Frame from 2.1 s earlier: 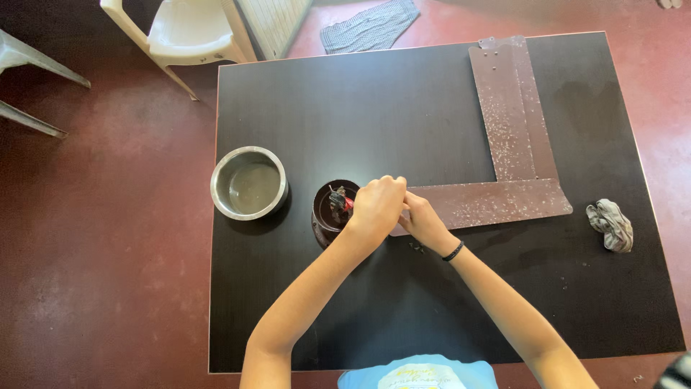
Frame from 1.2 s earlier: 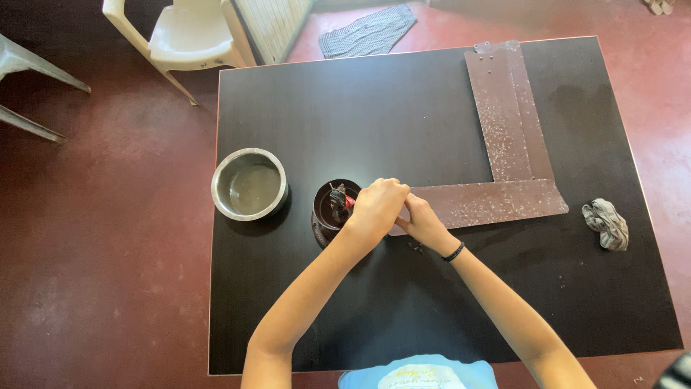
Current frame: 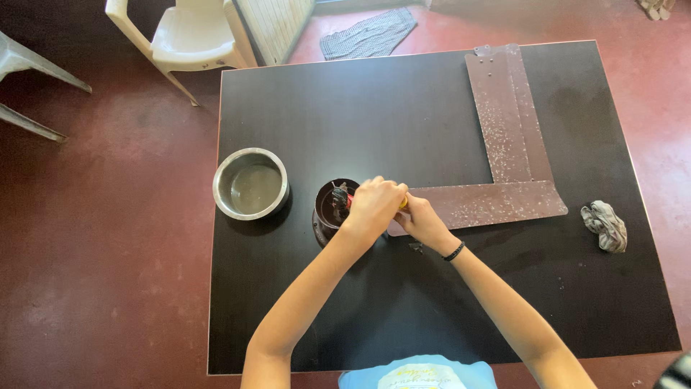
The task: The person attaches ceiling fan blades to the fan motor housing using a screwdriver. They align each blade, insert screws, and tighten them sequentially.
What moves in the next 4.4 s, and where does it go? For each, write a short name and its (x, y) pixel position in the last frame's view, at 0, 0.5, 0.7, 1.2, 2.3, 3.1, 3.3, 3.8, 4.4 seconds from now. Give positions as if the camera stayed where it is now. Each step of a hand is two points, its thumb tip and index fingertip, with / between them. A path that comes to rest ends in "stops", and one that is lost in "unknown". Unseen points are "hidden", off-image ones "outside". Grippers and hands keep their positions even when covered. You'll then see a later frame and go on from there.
yellow-handled screwdriver: (404, 202) (398, 204) (398, 203) (396, 205) (401, 205) (394, 206) (392, 206) (390, 197) (395, 215)
left hand: (394, 201)/(396, 194) (394, 182)/(387, 166) (393, 183)/(385, 167) (392, 181)/(386, 166) (363, 188)/(362, 188) (394, 191)/(387, 183) (392, 182)/(382, 181) (381, 161)/(372, 169) (370, 152)/(362, 162)
right hand: (391, 212)/(394, 201) (391, 211)/(393, 198) (392, 211)/(392, 198) (392, 211)/(391, 199) (383, 210)/(404, 203) (392, 213)/(392, 196) (385, 216)/(385, 190) (384, 204)/(387, 197) (384, 219)/(392, 211)

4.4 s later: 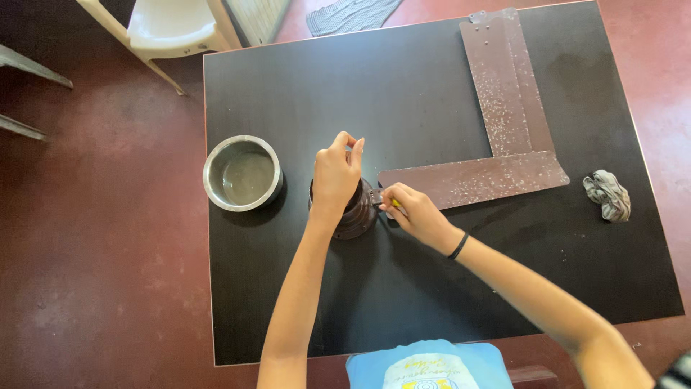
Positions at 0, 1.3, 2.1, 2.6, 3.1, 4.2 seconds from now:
brown fan motor housing: (347, 209) (342, 193) (352, 204) (350, 203) (349, 203) (340, 198)
left hand: (362, 139)/(355, 150) (381, 135)/(376, 146) (371, 138)/(365, 150) stops
right hand: (381, 208)/(390, 199) (390, 186)/(403, 191) (405, 200)/(413, 197) (401, 199)/(409, 197) (400, 198)/(408, 197) (394, 194)/(392, 194)

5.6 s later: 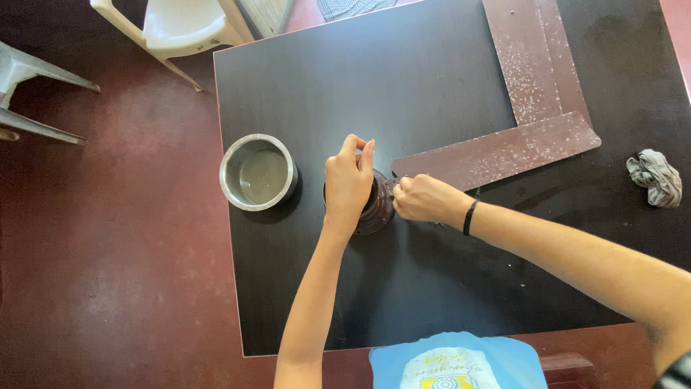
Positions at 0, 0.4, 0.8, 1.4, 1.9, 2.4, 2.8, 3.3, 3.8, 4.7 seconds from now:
yellow-handled screwdriver: hidden hidden hidden (412, 191) (482, 183) (550, 175) (589, 178) (592, 175) (598, 176) (598, 176)
brown fan motor housing: (362, 203) (355, 202) (355, 201) (367, 206) (367, 219) (355, 209) stops
brown speckled fan blade: (497, 156) (497, 156) (497, 156) (497, 156) (497, 156) (497, 156) (497, 156) (497, 156) (497, 156) (479, 162)
left hand: (370, 142)/(365, 155) (370, 141)/(364, 154) (369, 141)/(363, 154) (370, 144)/(364, 155) (381, 154)/(373, 159) (528, 213)/(525, 202) (573, 220)/(568, 203) (572, 209)/(571, 197) (557, 199)/(551, 190) (353, 212)/(335, 197)
right hand: (414, 200)/(420, 199) (391, 196)/(397, 201) (399, 189)/(400, 191) (422, 189)/(428, 187) (499, 199)/(506, 193) (544, 205)/(553, 195) (566, 196)/(569, 192) (570, 195)/(574, 191) (563, 191)/(572, 179) (421, 194)/(419, 194)

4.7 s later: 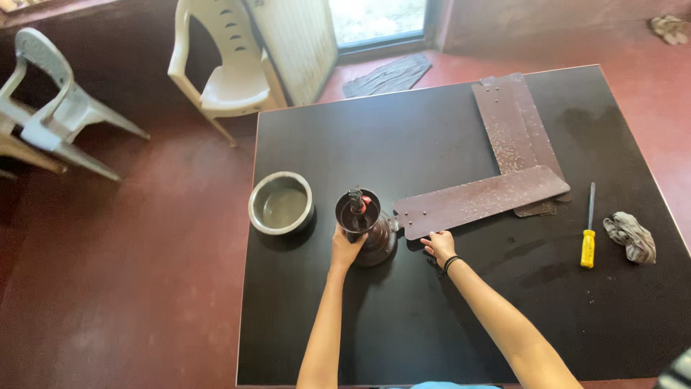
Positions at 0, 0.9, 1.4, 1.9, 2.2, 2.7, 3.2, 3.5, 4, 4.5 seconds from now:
brown speckled fan blade: (482, 200) (400, 141) (359, 138) stops
brown speckled fan blade: (511, 140) (511, 140) (511, 140) (511, 140) (511, 140) (511, 140) (511, 140) (511, 144) (515, 157) (540, 203)
left hand: (365, 233)/(351, 217) (367, 231)/(359, 212) (367, 229)/(362, 216) (368, 232)/(354, 210) (351, 236)/(339, 225) (460, 230)/(459, 230) (501, 200)/(487, 193) (498, 198)/(487, 193) (517, 209)/(507, 202) (449, 193)/(447, 192)
right hand: (428, 229)/(426, 229) (401, 189)/(400, 177) (382, 184)/(384, 169) (400, 197)/(400, 186) (430, 208)/(429, 199) (508, 211)/(507, 202) (537, 198)/(540, 190) (530, 197)/(534, 190) (542, 184)/(539, 178) (588, 204)/(574, 198)

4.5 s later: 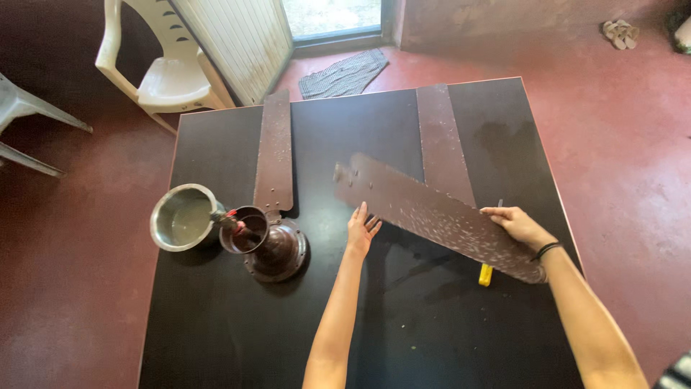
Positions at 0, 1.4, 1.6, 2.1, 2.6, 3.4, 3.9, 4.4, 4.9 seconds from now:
brown speckled fan blade: (275, 152) (274, 151) (275, 152) (268, 144) (242, 153) stops
brown speckled fan blade: (443, 218) (418, 237) (418, 244) (416, 250) (413, 244) (405, 245) stops
left hand: (363, 207)/(365, 204) (276, 245)/(249, 235) (279, 240)/(264, 231) (275, 229)/(255, 229) (278, 232)/(256, 235) (321, 261)/(325, 264) (327, 258)/(329, 254) (327, 258)/(330, 254) (316, 263)/(327, 262)
right hand: (490, 217)/(480, 212) (407, 245)/(405, 245) (409, 250)/(407, 249) (405, 255)/(404, 256) (400, 250)/(399, 251) (398, 249)/(397, 251) (398, 250)/(397, 251) (395, 250)/(393, 252) (390, 262)/(380, 266)

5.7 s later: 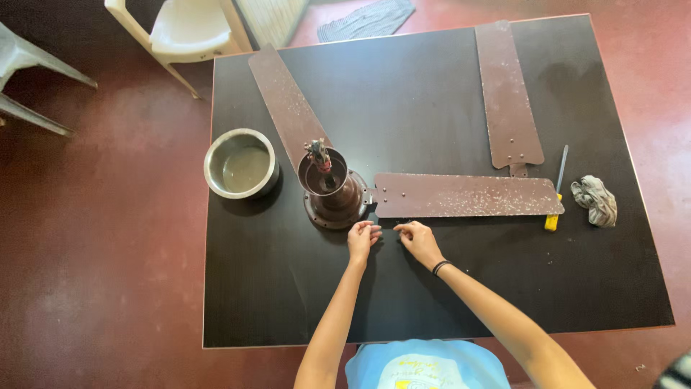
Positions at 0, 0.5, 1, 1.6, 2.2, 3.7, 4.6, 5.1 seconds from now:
brown speckled fan blade: (466, 196) (461, 195) (461, 190) (459, 187) (456, 185) (468, 190) stops
small metal screw: (395, 229) (364, 187) (358, 179) (361, 179) (358, 179) (369, 186) stops
left hand: (368, 224)/(372, 222) (370, 215)/(373, 213) (371, 210)/(375, 215) (374, 208)/(377, 214) (377, 207)/(380, 215) (388, 250)/(388, 252) (408, 246)/(404, 238) (402, 238)/(400, 239)
right hand: (401, 234)/(397, 228) (371, 192)/(369, 187) (367, 184)/(364, 180) (370, 184)/(366, 181) (366, 184)/(362, 181) (416, 235)/(412, 227) (429, 246)/(430, 244) (418, 239)/(415, 238)

